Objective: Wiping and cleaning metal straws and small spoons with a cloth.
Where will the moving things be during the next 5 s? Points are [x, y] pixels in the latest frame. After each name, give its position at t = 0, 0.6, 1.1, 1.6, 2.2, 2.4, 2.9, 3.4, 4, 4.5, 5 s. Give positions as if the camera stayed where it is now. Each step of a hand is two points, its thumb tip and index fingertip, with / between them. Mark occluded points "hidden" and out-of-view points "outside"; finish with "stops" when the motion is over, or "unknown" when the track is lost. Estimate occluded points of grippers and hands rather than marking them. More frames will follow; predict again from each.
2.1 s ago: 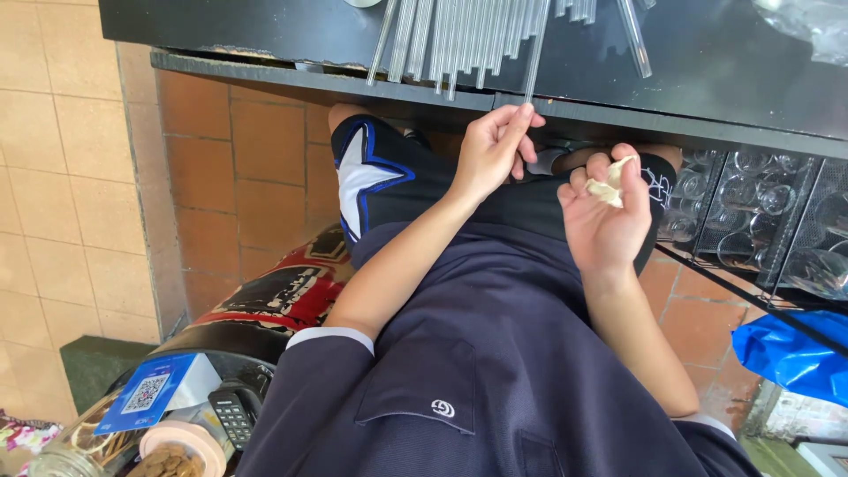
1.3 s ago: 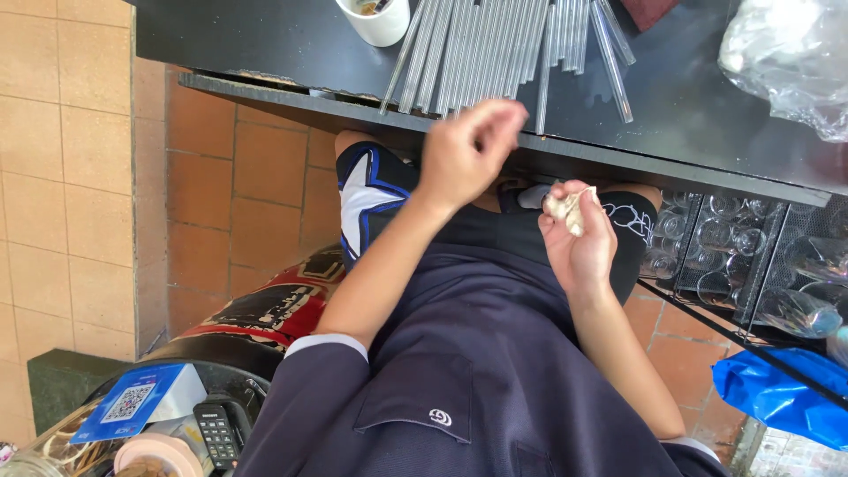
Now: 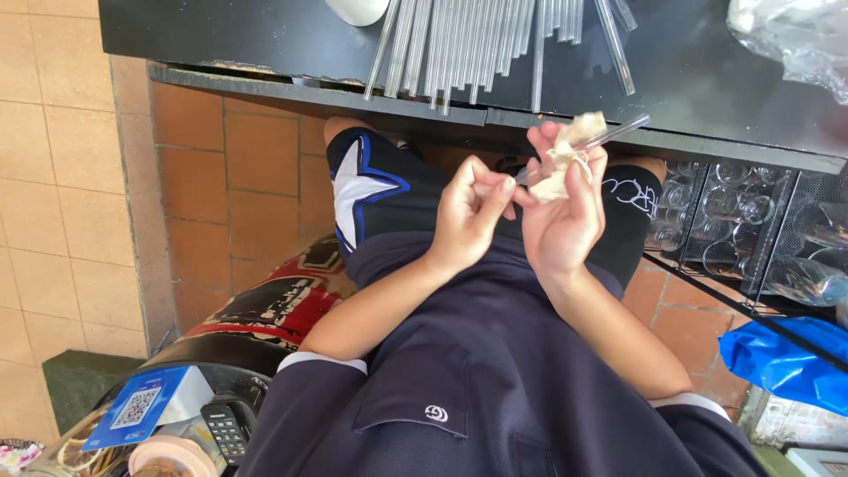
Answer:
small white cloth: [567, 156] [567, 173] [616, 133] [581, 168] [590, 171] [607, 159] [602, 162] [613, 143] [558, 177] [584, 159] [614, 120]
clear straw: [590, 143] [572, 146] [573, 159] [589, 140] [595, 149] [597, 154] [594, 145] [589, 156] [568, 138] [583, 136] [580, 144]
left hand: [505, 183]/[495, 188] [525, 205]/[510, 200] [535, 207]/[523, 203] [539, 199]/[529, 192] [542, 210]/[529, 212] [551, 213]/[532, 217] [544, 212]/[527, 217] [548, 215]/[526, 220] [533, 199]/[515, 207] [541, 202]/[524, 207] [542, 205]/[524, 211]
right hand: [576, 163]/[574, 148] [561, 153]/[543, 161] [636, 107]/[591, 106] [582, 151]/[540, 141] [606, 154]/[560, 128] [629, 137]/[579, 106] [599, 147]/[563, 128] [620, 129]/[593, 158] [555, 166]/[536, 194] [584, 145]/[558, 174] [620, 101]/[596, 141]

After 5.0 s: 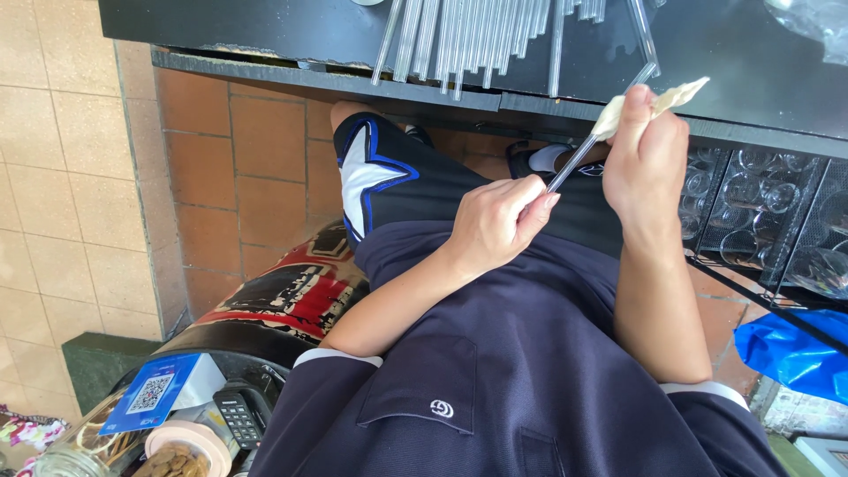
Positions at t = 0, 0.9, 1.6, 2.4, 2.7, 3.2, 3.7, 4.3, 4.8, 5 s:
small white cloth: [633, 109] [567, 166] [521, 208] [527, 224] [525, 229] [535, 227] [530, 223] [530, 220] [566, 186] [570, 175]
clear straw: [596, 134] [567, 125] [489, 173] [374, 40] [462, 8] hidden hidden [444, 21] stops
metal spoon: hidden hidden hidden hidden hidden hidden hidden hidden [492, 149] [506, 182]
left hand: [556, 199]/[536, 205] [534, 191]/[514, 204] [490, 164]/[502, 161] [369, 78]/[380, 66] [468, 40]/outside outside outside outside [467, 130]/[466, 132] [503, 163]/[501, 170]
right hand: [641, 88]/[613, 130] [554, 156]/[547, 182] [504, 207]/[512, 216] [516, 221]/[521, 237] [516, 228]/[520, 241] [524, 222]/[529, 239] [519, 218]/[524, 234] [518, 215]/[526, 232] [554, 184]/[545, 173] [561, 167]/[561, 148]

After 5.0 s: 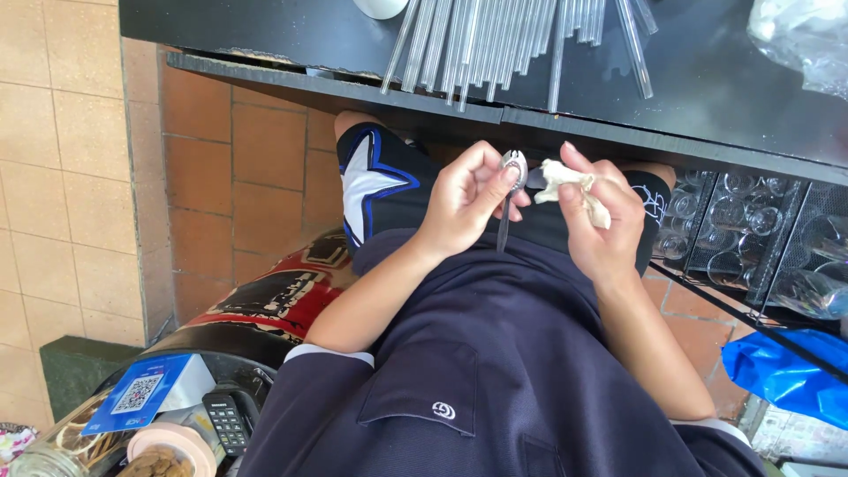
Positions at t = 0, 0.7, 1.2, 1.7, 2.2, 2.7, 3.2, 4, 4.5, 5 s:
small white cloth: [570, 188] [516, 204] [514, 216] [553, 171] [562, 181] [516, 236] [513, 234] [512, 241] [536, 217] [593, 185]
metal spoon: [509, 192] [501, 174] [510, 180] [520, 183] [522, 188] [526, 188] [507, 185] [510, 155] [471, 139] [541, 214]
left hand: [507, 174]/[504, 181] [493, 168]/[488, 181] [510, 176]/[493, 194] [517, 187]/[498, 199] [521, 191]/[503, 203] [527, 197]/[511, 206] [493, 170]/[491, 181] [482, 163]/[494, 154] [477, 167]/[494, 167] [538, 225]/[546, 218]
right hand: [562, 181]/[562, 162] [505, 219]/[521, 203] [526, 204]/[532, 195] [561, 181]/[574, 187] [537, 208]/[559, 208] [530, 202]/[529, 192] [516, 202]/[513, 206] [518, 202]/[514, 215] [547, 185]/[527, 198] [645, 151]/[611, 129]

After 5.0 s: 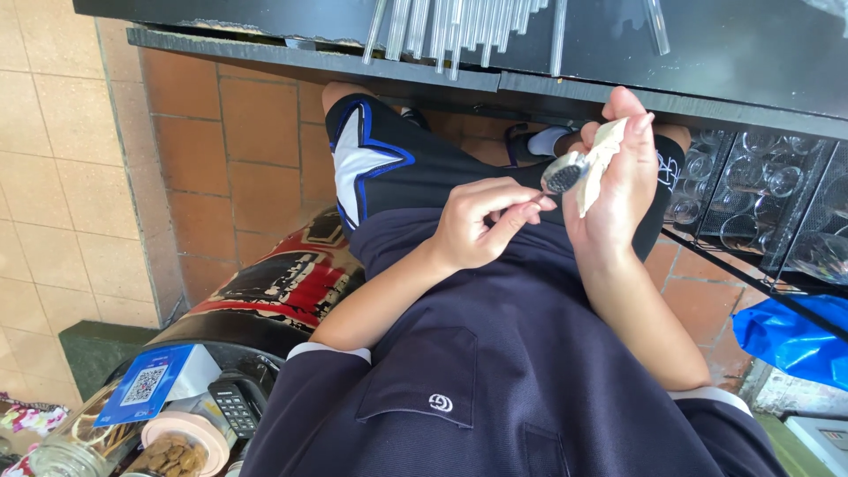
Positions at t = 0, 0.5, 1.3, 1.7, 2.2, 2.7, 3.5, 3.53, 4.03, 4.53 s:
small white cloth: [596, 159] [600, 155] [542, 165] [560, 147] [533, 163] [560, 154] [545, 147] [542, 150] [564, 174] [553, 182]
metal spoon: [541, 193] [549, 188] [540, 162] [545, 166] [535, 160] [535, 173] [523, 157] [518, 152] [306, 20] [335, 3]
left hand: [538, 206]/[546, 198] [541, 205]/[550, 197] [535, 186]/[543, 178] [537, 188]/[545, 173] [512, 173]/[527, 177] [516, 167]/[494, 210] [505, 163]/[492, 203] [502, 161]/[490, 199] [325, 34]/[330, 41] [349, 18]/outside
right hand: [654, 120]/[616, 95] [660, 140]/[614, 113] [549, 157]/[553, 163] [577, 142]/[574, 146] [550, 159]/[548, 160] [567, 147]/[578, 151] [557, 143]/[552, 137] [549, 149]/[544, 143] [553, 168]/[554, 160] [543, 177]/[544, 170]

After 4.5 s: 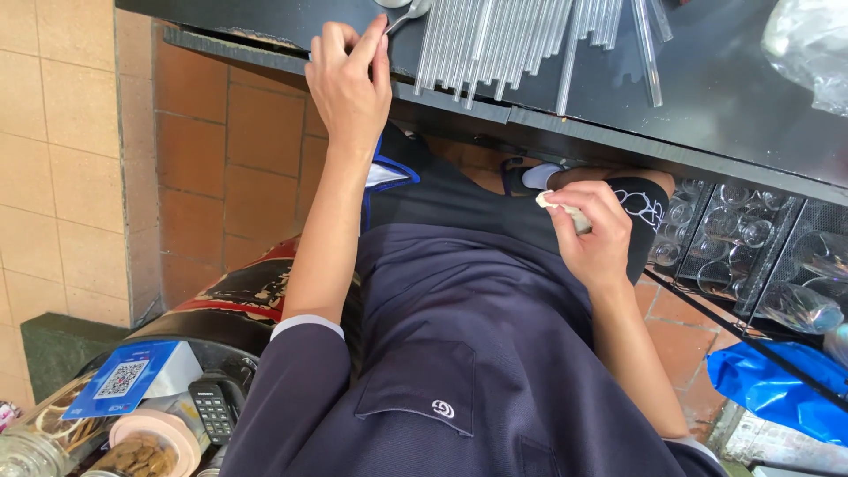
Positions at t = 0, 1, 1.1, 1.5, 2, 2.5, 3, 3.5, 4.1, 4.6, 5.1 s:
small white cloth: [562, 208] [566, 214] [567, 212] [574, 203] [508, 179] [597, 163] [552, 172] [553, 182] [552, 177] [569, 165] [543, 193]
small metal teaspoon: hidden hidden hidden [483, 151] [507, 179] [535, 195] [532, 188] [532, 188] [531, 191] [540, 185] [536, 175]
right hand: [552, 203]/[554, 196] [555, 207]/[555, 200] [557, 208]/[557, 200] [560, 198]/[565, 191] [519, 175]/[519, 174] [588, 165]/[591, 158] [560, 170]/[557, 171] [557, 174]/[556, 168] [555, 178]/[551, 173] [567, 163]/[567, 158] [534, 191]/[535, 182]

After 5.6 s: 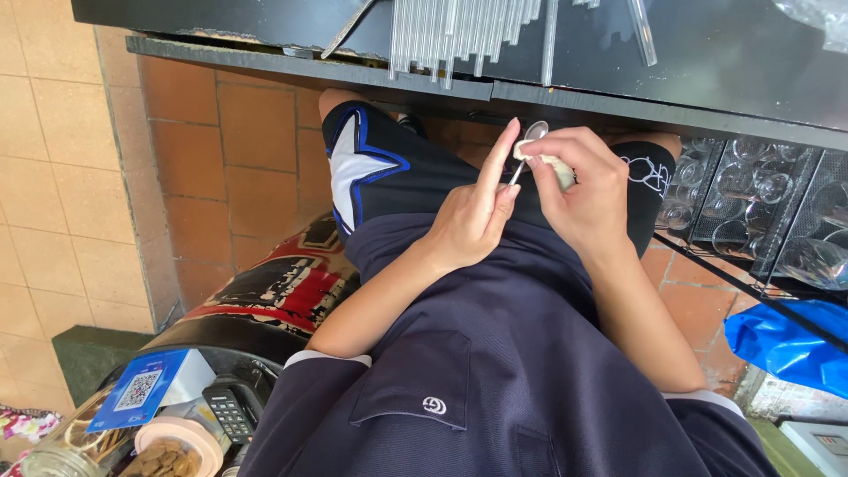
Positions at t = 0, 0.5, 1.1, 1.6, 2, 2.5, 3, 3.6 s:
small white cloth: [541, 158] [544, 171] [549, 163] [529, 174] [598, 125] [734, 26] [759, 47] outside
small metal teaspoon: [519, 167] [525, 156] [526, 158] [521, 162] [543, 186] [430, 100] [449, 124] [456, 134]
left hand: [514, 192]/[504, 125] [523, 194]/[525, 152] [516, 175]/[534, 159] [513, 189]/[529, 149] [518, 197]/[539, 175] [428, 125]/[444, 120] [447, 142]/[461, 137] [451, 149]/[464, 144]
right hand: [539, 152]/[534, 142] [531, 165]/[532, 158] [538, 157]/[541, 150] [530, 170]/[523, 163] [595, 122]/[595, 118] [736, 43]/[731, 27] [765, 55]/[773, 42] outside

